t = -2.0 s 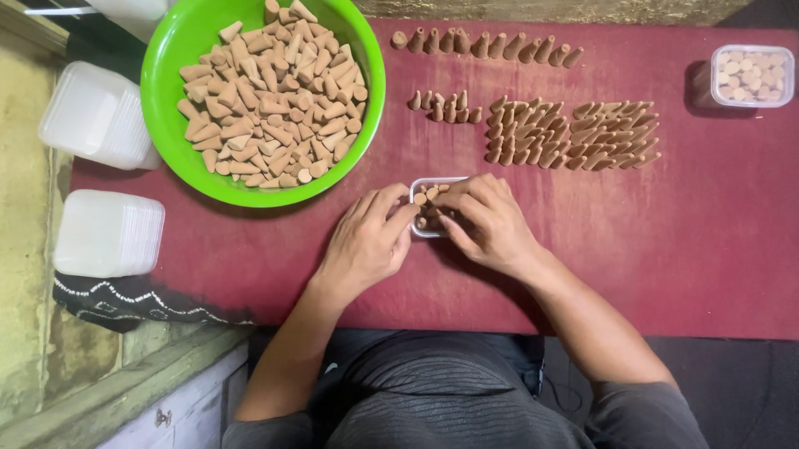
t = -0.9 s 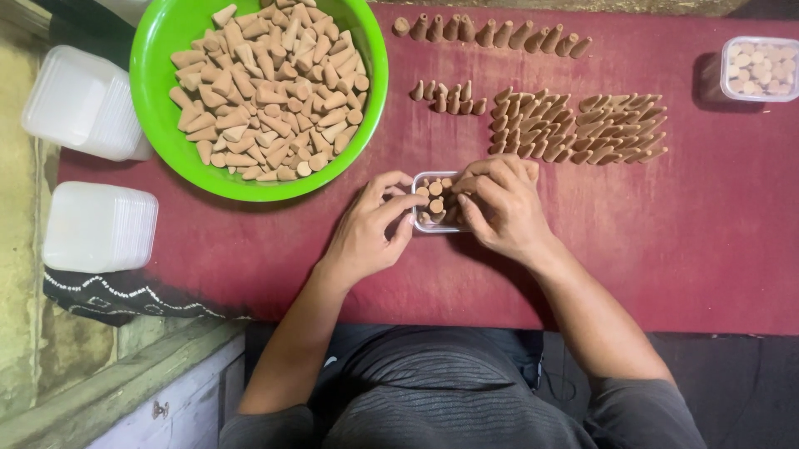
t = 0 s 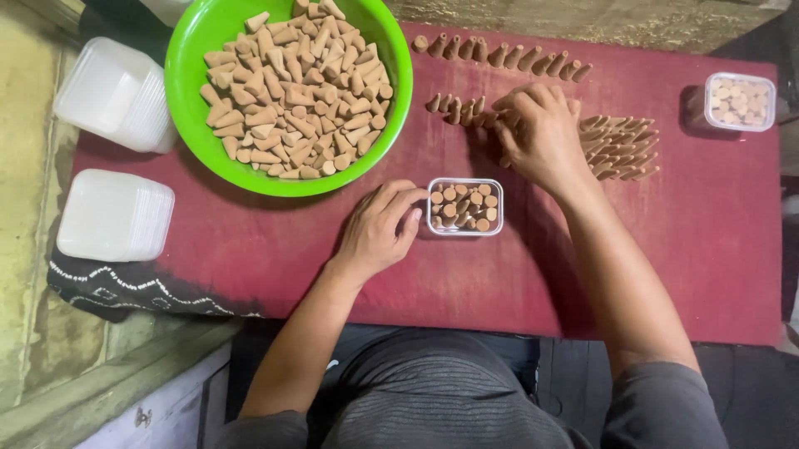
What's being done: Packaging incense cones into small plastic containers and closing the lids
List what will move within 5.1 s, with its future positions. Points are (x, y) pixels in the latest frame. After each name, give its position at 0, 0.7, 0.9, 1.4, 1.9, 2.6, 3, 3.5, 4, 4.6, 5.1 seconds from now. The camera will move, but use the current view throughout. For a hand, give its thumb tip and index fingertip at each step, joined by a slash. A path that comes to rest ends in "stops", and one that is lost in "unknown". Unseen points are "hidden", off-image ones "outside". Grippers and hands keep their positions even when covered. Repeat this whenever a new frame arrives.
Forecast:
tan incense cone: (453, 116) (457, 119) (493, 159) (462, 187) (464, 200) hidden hidden hidden hidden hidden hidden
tan incense cone: (479, 118) (479, 118) (479, 118) (479, 118) (479, 118) (479, 118) (479, 118) (479, 118) (480, 117) (481, 114) (453, 124)
left hand: (416, 211)/(427, 195) (412, 208)/(422, 196) (418, 214)/(430, 197) (434, 237)/(449, 207) (432, 240)/(451, 207) (432, 239)/(450, 209) (432, 239)/(451, 209) (428, 210)/(437, 200) (480, 131)/(478, 124) (474, 130)/(470, 128) (442, 137)/(438, 132)
right hand: (502, 131)/(501, 114) (463, 135)/(465, 128) (503, 156)/(517, 148) (489, 206)/(471, 187) (468, 205)/(470, 186) (464, 215)/(465, 209) (466, 215)/(468, 208) (520, 181)/(515, 178) (523, 174)/(519, 174) (486, 248)/(493, 180) (473, 225)/(469, 163)

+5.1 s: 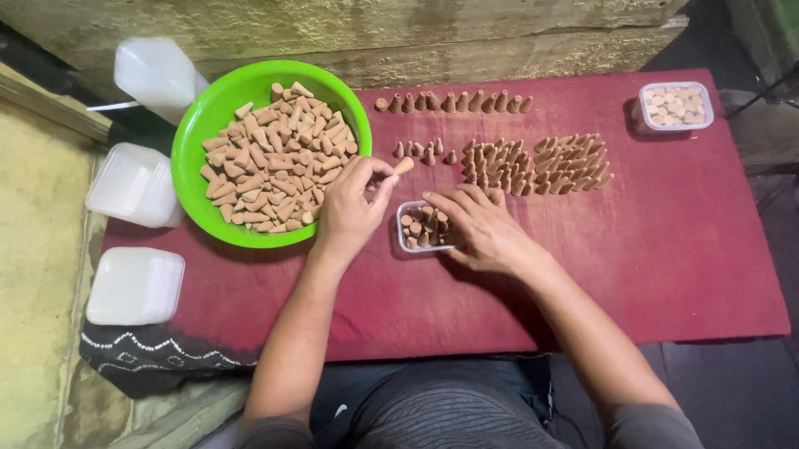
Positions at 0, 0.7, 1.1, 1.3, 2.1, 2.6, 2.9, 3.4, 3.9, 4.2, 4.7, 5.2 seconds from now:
small clear plastic container of cones: (431, 226) (433, 210) stops
tan incense cone: (403, 166) (450, 170) (444, 196) (442, 197) hidden hidden hidden hidden hidden hidden hidden hidden
left hand: (397, 178)/(392, 174) (438, 179)/(435, 173) (421, 203)/(433, 202) (417, 218)/(425, 224) (430, 237)/(450, 226) (429, 238)/(450, 228) (431, 237)/(448, 230) (440, 235)/(450, 228) (448, 237)/(451, 229) (446, 241)/(441, 239) (448, 235)/(453, 227) (420, 189)/(420, 195)
right hand: (446, 251)/(430, 197) (468, 186)/(467, 154) (452, 216)/(455, 206) (447, 222)/(447, 212) (458, 208)/(458, 199) (455, 209)/(463, 203) (456, 207)/(464, 203) (454, 202)/(466, 201) (459, 202)/(464, 197) (445, 213)/(448, 207) (457, 202)/(457, 201) (469, 194)/(469, 191)

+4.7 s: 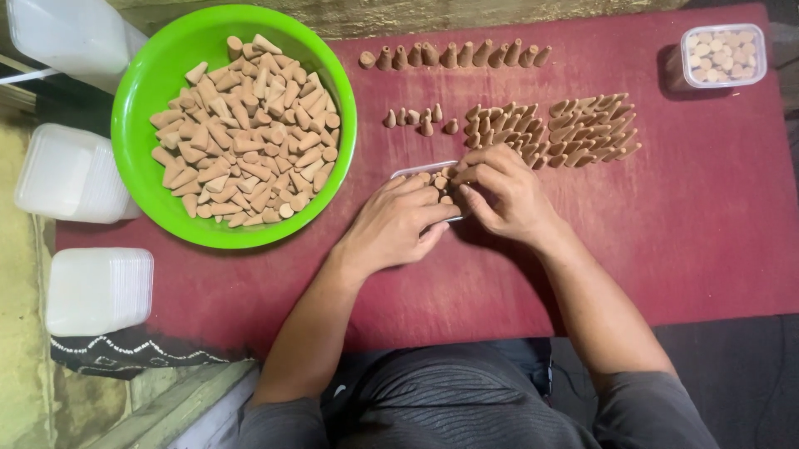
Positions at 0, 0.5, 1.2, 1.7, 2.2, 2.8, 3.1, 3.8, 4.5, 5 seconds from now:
tan incense cone: (426, 127) (426, 127) (425, 126) (444, 188) (417, 211) hidden hidden hidden hidden hidden
tan incense cone: (451, 126) (451, 126) (451, 126) (451, 126) (451, 126) (451, 126) (451, 126) (452, 125) (455, 176) (434, 205)
left hand: (450, 226)/(455, 216) (416, 172)/(417, 177) (428, 138)/(424, 138) (426, 197)/(425, 194) (396, 206)/(400, 206) (394, 203)/(401, 203) (395, 205)/(401, 203) (456, 131)/(454, 126) (440, 189)/(440, 182) (402, 192)/(410, 191)
right hand: (460, 187)/(460, 184) (474, 175)/(473, 171) (481, 167)/(478, 164) (453, 194)/(450, 173) (426, 225)/(426, 212) (421, 231)/(414, 220) (429, 224)/(423, 214) (490, 159)/(486, 155) (464, 185)/(464, 159) (436, 223)/(439, 212)

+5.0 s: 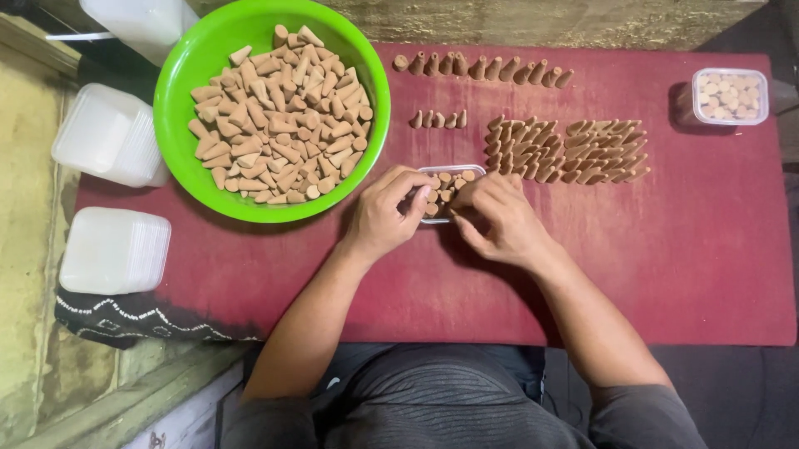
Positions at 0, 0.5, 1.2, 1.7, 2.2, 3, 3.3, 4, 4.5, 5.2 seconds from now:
tan incense cone: (416, 120) (416, 120) (416, 120) (416, 120) (432, 147) (462, 197) (449, 198) (424, 192) hidden hidden
left hand: (427, 186)/(434, 186) (427, 186)/(432, 184) (426, 186)/(433, 187) (426, 187)/(433, 186) (436, 129)/(424, 115) (445, 204)/(449, 203) (426, 231)/(420, 209) (417, 227)/(423, 215) (419, 229)/(424, 211) (430, 230)/(437, 211)
right hand: (456, 219)/(459, 210) (452, 222)/(455, 213) (460, 228)/(449, 218) (463, 218)/(458, 207) (486, 195)/(481, 191) (466, 209)/(471, 182) (456, 205)/(458, 186) (431, 203)/(423, 196) (472, 195)/(459, 190) (482, 142)/(488, 129)

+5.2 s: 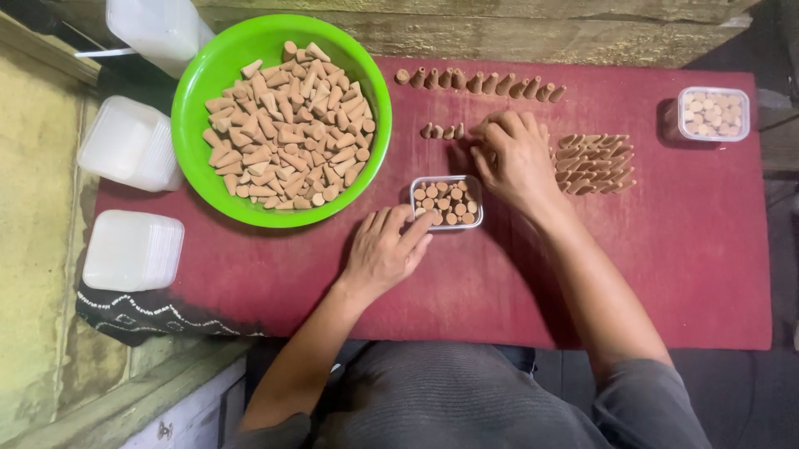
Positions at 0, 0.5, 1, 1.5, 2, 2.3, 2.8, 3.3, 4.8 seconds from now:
tan incense cone: (459, 131) (475, 133) (447, 216) (444, 210) hidden hidden hidden hidden hidden
tan incense cone: (449, 132) (449, 132) (449, 132) (449, 132) (449, 132) (449, 132) (449, 132) (455, 135) (449, 198)
left hand: (427, 235)/(433, 217) (426, 231)/(432, 220) (426, 229)/(428, 221) (425, 230)/(426, 219) (423, 228)/(427, 219) (423, 229)/(428, 217) (423, 236)/(424, 208) (423, 237)/(427, 206) (436, 234)/(436, 200)
right hand: (478, 152)/(484, 140) (478, 137)/(486, 133) (455, 224)/(448, 211) (448, 222)/(445, 196) (452, 232)/(444, 224) (456, 230)/(444, 225) (475, 167)/(472, 157) (467, 139)/(473, 131) (457, 200)/(454, 189)

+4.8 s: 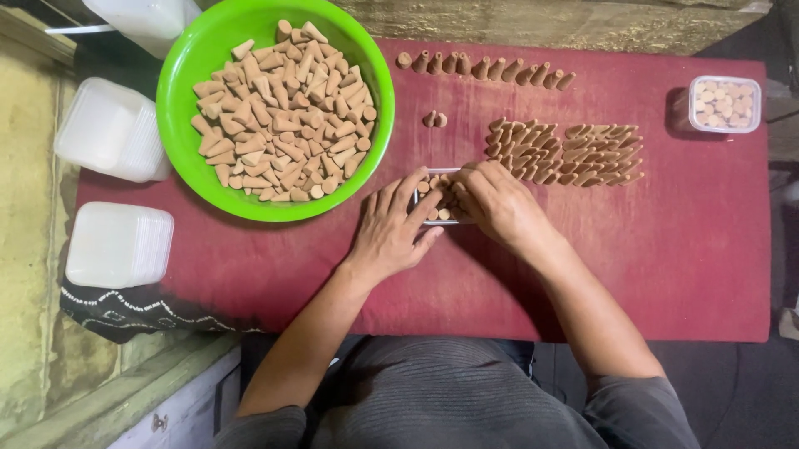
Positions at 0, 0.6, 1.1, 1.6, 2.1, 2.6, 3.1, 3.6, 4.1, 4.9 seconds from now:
tan incense cone: (441, 120) (441, 120) (441, 120) (442, 123) (458, 184) (459, 204) hidden hidden hidden hidden
left hand: (440, 228)/(440, 192) (435, 228)/(434, 190) (427, 229)/(418, 178) (424, 229)/(418, 177) (427, 227)/(438, 207) (426, 227)/(438, 203) (423, 228)/(430, 196) (424, 223)/(431, 198) (430, 227)/(437, 203) (445, 210)/(451, 172)
right hand: (462, 193)/(459, 182) (465, 190)/(462, 186) (446, 123)/(453, 113) (438, 114)/(450, 115) (469, 189)/(458, 178) (467, 206)/(463, 193) (447, 212)/(445, 206) (441, 212)/(438, 214) (486, 191)/(480, 180) (474, 194)/(469, 182)

